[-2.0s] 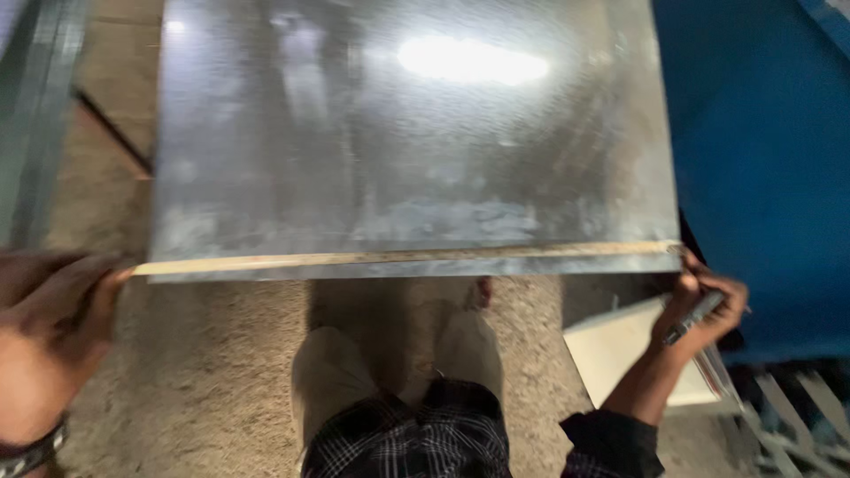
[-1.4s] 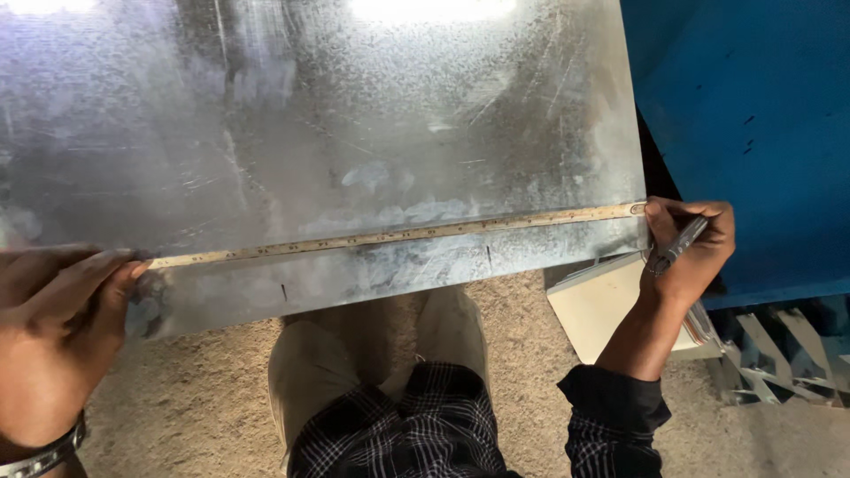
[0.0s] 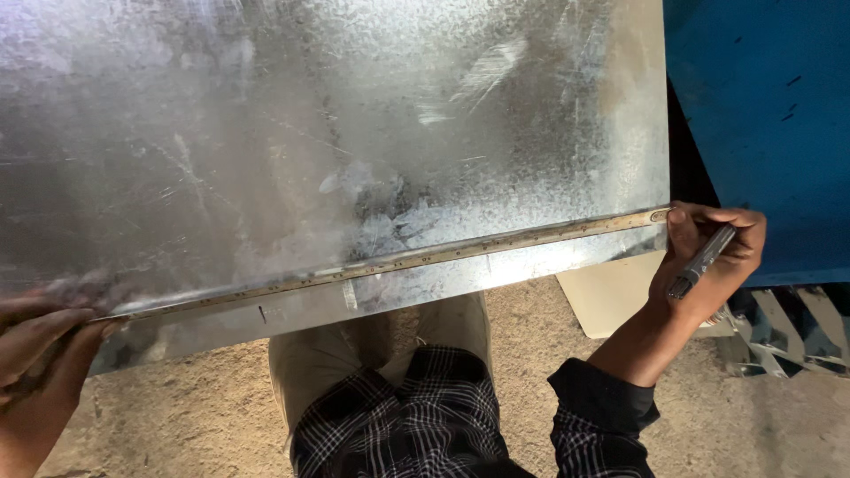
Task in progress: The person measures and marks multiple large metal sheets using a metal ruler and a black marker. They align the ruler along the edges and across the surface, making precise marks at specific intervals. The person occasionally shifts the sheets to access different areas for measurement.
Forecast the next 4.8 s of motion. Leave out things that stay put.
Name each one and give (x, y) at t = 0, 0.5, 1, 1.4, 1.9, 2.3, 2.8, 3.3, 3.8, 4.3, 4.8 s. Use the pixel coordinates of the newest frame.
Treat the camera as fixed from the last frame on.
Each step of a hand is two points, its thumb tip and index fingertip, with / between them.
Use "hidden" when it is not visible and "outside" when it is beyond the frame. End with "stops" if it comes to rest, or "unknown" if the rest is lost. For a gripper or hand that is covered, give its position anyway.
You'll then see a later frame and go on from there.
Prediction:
steel tape measure with orange strap: (365, 270) (363, 276) (366, 278) (368, 285) (369, 291) (327, 323) (233, 330) (222, 327) (239, 322) (239, 321) (246, 318)
black marker: (703, 260) (703, 262) (653, 381) (583, 350) (520, 404) (359, 411) (323, 420) (319, 423) (325, 421) (323, 421) (331, 417)
left hand: (105, 324)/(92, 318) (101, 337)/(86, 325) (97, 334)/(86, 329) (96, 343)/(82, 333) (102, 341)/(70, 320) (87, 351)/(52, 345) (54, 348)/(25, 339) (48, 351)/(21, 353) (67, 351)/(32, 347) (72, 348)/(36, 341) (77, 346)/(39, 344)
right hand: (675, 209)/(709, 221) (676, 215)/(706, 224) (691, 401)/(607, 347) (498, 301)/(505, 276) (465, 360)/(497, 346) (304, 366)/(322, 345) (271, 359)/(286, 343) (279, 354)/(293, 342) (284, 350)/(299, 340) (285, 350)/(302, 342) (294, 347)/(309, 340)

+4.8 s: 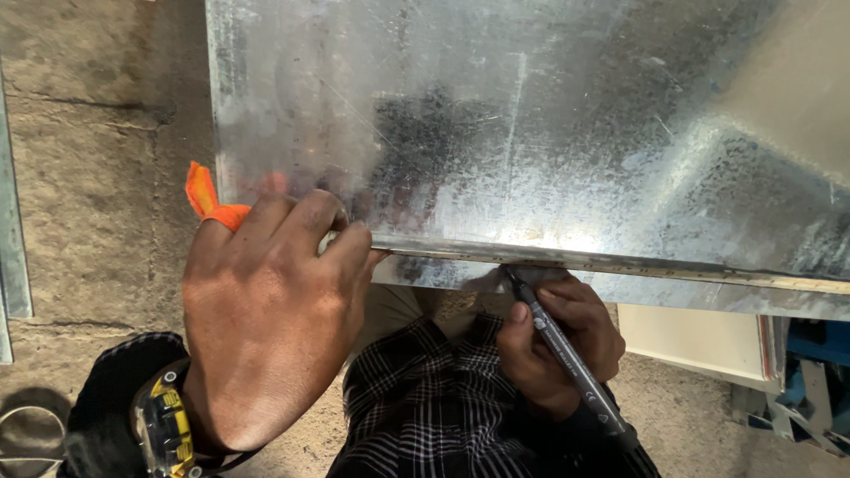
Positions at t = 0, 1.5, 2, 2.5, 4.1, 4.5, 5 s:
steel tape measure with orange strap: (591, 263) (604, 272) (619, 308) (630, 320) hidden hidden hidden
black marker: (578, 369) (620, 352) (622, 397) outside hidden hidden outside
left hand: (368, 264)/(342, 256) (377, 266)/(353, 253) (371, 293)/(349, 274) (362, 317)/(345, 289) unknown
right hand: (521, 301)/(550, 295) (531, 301)/(546, 280) (581, 370)/(603, 342) outside unknown

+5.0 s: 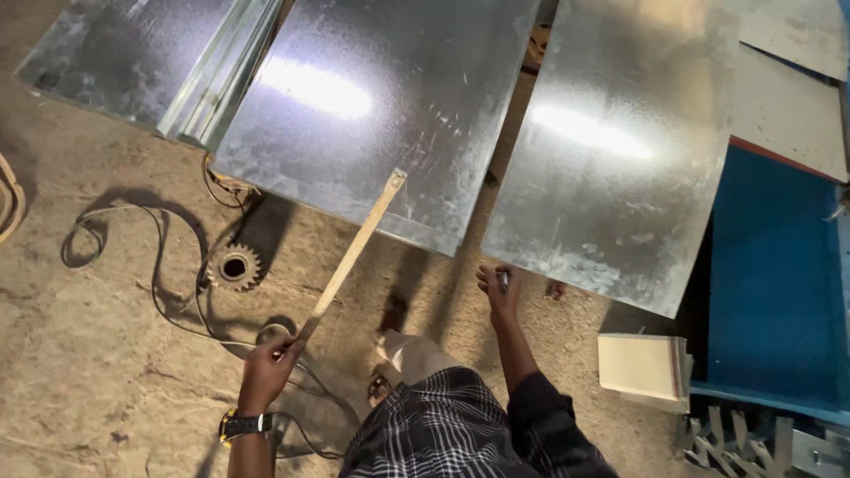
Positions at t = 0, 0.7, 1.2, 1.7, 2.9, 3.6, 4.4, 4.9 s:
steel tape measure with orange strap: (345, 264) (295, 188) (312, 133) (354, 119) (403, 214) (416, 242) (426, 237) (436, 225)
black marker: (503, 280) (479, 262) (466, 267) (490, 261) (493, 281) (493, 280) (453, 290) (464, 273)
large galvanized metal sheet: (392, 73) (422, 83) (399, 56) (406, 51) (407, 59) (376, 73) stops
left hand: (302, 342)/(296, 340) (247, 249)/(244, 251) (245, 169)/(242, 174) (286, 150)/(279, 153) (343, 194)/(342, 188) (364, 225)/(355, 219) (360, 213)/(357, 204) (368, 201)/(367, 198)
right hand: (489, 266)/(497, 265) (466, 252)/(486, 255) (459, 254)/(470, 261) (489, 247)/(494, 253) (484, 259)/(496, 265) (501, 263)/(508, 265) (436, 266)/(441, 264) (439, 258)/(445, 254)

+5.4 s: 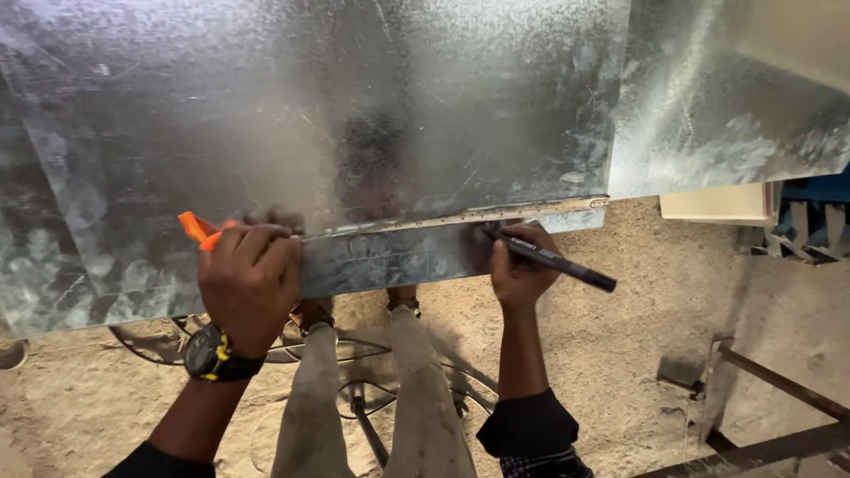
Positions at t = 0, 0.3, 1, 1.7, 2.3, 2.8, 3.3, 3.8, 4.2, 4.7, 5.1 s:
steel tape measure with orange strap: (438, 220) (443, 219) (414, 233) (369, 227) (355, 227) (355, 224) (355, 223) (327, 250) (310, 245) (404, 236) (444, 244)
black marker: (551, 260) (540, 262) (514, 285) (497, 240) (481, 244) (477, 239) (465, 241) (445, 266) (428, 256) (458, 256) (590, 234)
left hand: (295, 241)/(289, 247) (302, 236)/(296, 242) (242, 250)/(231, 241) (124, 253)/(120, 255) (106, 247)/(108, 251) (107, 253)/(111, 259) (124, 250)/(130, 254) (94, 264)/(89, 269) (87, 293)/(73, 278) (262, 276)/(248, 277) (285, 268)/(274, 262)
right hand: (498, 240)/(510, 229) (486, 238)/(497, 227) (522, 241)/(522, 229) (499, 219)/(519, 206) (494, 230)/(505, 208) (488, 222)/(497, 205) (476, 217)/(486, 201) (456, 253)/(472, 226) (437, 246)/(449, 219) (470, 244)/(482, 224) (600, 218)/(618, 218)

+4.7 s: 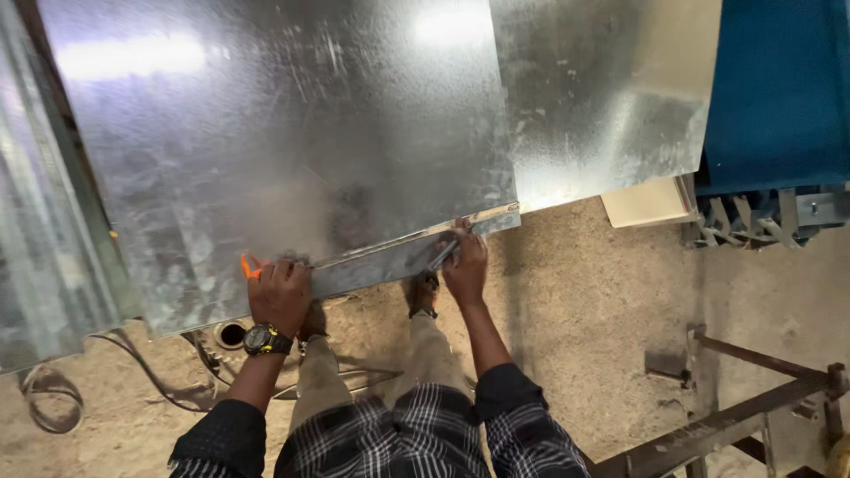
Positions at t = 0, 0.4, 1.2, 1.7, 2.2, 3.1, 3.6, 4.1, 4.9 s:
steel tape measure with orange strap: (402, 239) (430, 243) (440, 237) (443, 237) (444, 235) stops
black marker: (442, 254) (538, 233) (516, 266) (516, 259) (517, 259) (517, 258) (518, 258) (520, 259) (530, 257)
left hand: (307, 270)/(298, 271) (324, 262)/(317, 258) (337, 253)/(330, 254) (338, 250)/(328, 254) stops
right hand: (450, 244)/(457, 229) (543, 221)/(555, 219) (481, 251)/(486, 243) (480, 243)/(482, 234) (481, 241)/(483, 233) (483, 240)/(485, 232) (484, 238)/(486, 231) (484, 241)/(485, 234) (488, 241)/(494, 236)

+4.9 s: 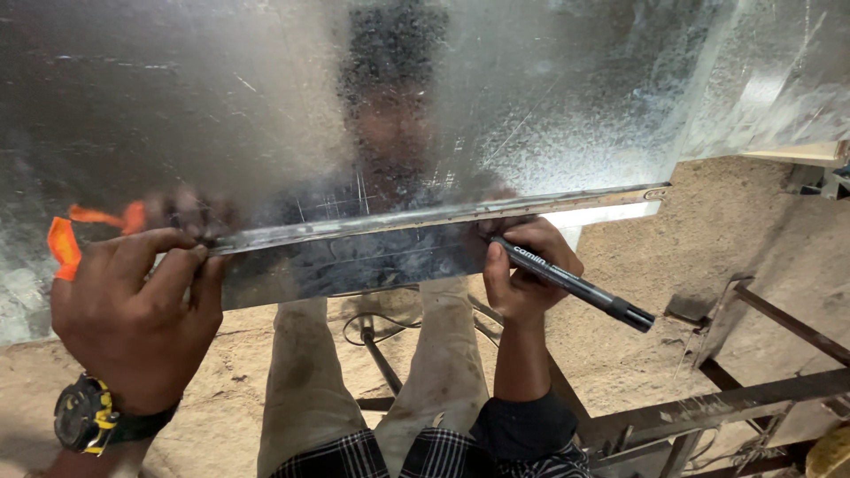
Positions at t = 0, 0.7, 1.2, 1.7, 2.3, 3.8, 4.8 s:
steel tape measure with orange strap: (428, 216) (429, 218) (429, 217) (430, 217) (424, 218) (467, 205) (480, 206)
black marker: (572, 283) (563, 291) (560, 290) (563, 291) (581, 294) (481, 283) (477, 286)
left hand: (213, 253)/(192, 266) (212, 253)/(190, 268) (211, 252)/(188, 267) (214, 253)/(192, 268) (212, 254)/(187, 268) (237, 250)/(216, 250) (236, 247)/(217, 247)
right hand: (496, 241)/(509, 233) (499, 240)/(511, 229) (498, 240)/(509, 229) (498, 240)/(508, 231) (507, 245)/(514, 238) (422, 240)/(432, 230) (419, 239)/(429, 229)

